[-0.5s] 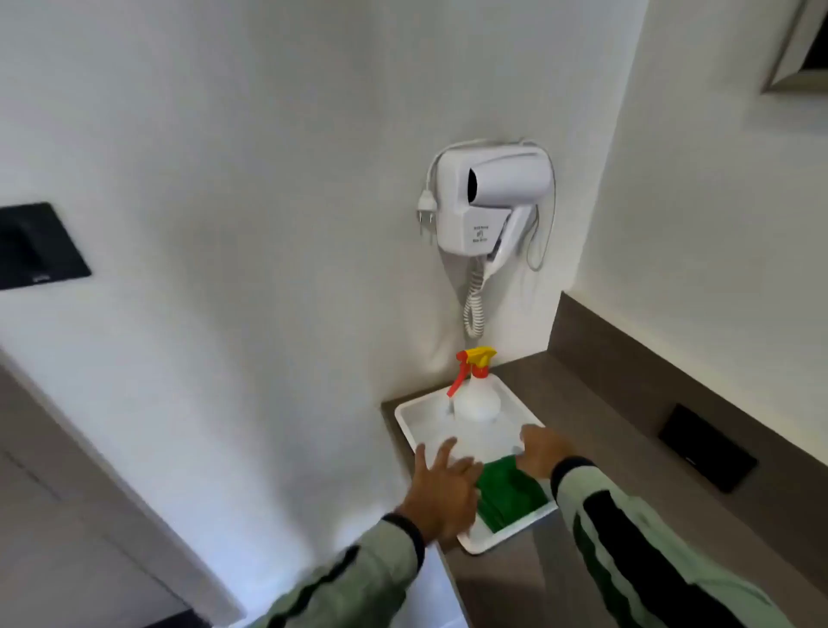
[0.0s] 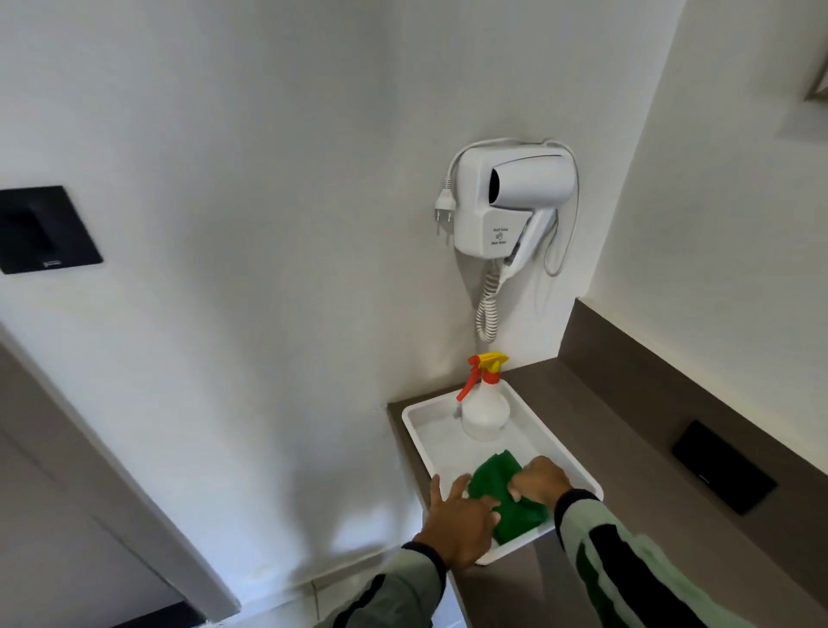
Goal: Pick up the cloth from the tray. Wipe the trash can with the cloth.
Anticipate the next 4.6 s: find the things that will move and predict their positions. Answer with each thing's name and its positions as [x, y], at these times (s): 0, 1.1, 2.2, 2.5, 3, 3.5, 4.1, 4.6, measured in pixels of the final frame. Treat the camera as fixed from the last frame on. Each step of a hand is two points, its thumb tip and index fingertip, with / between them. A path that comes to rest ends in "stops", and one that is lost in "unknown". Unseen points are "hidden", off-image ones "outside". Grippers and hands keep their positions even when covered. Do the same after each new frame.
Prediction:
green cloth: [505, 496] outside outside outside outside outside outside outside
left hand: [491, 514]/[493, 498] outside outside outside outside outside outside/[295, 624] outside/[280, 612]
right hand: [518, 502]/[520, 492] outside outside outside outside outside outside outside

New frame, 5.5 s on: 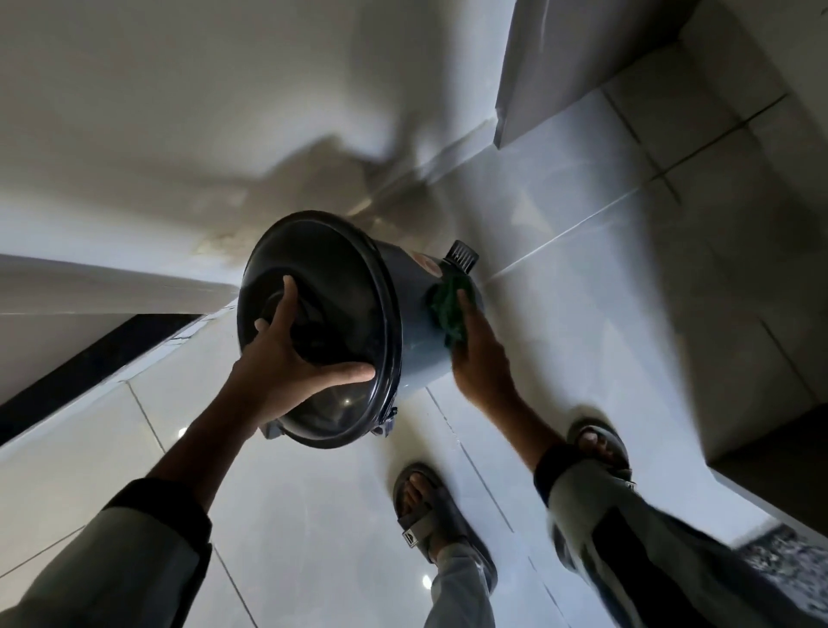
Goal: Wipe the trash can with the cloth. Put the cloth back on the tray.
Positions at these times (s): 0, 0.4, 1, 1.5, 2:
green cloth: [452, 304] [447, 324] [477, 327] [620, 312] hidden
black pedal trash can: [349, 326] [345, 318] [358, 314] [428, 306] hidden
left hand: [375, 376]/[288, 270] [364, 334]/[274, 262] [407, 309]/[300, 255] [493, 283]/[440, 274] unknown
right hand: [456, 340]/[462, 286] [450, 348]/[466, 301] [479, 340]/[484, 314] [616, 309]/[631, 295] unknown

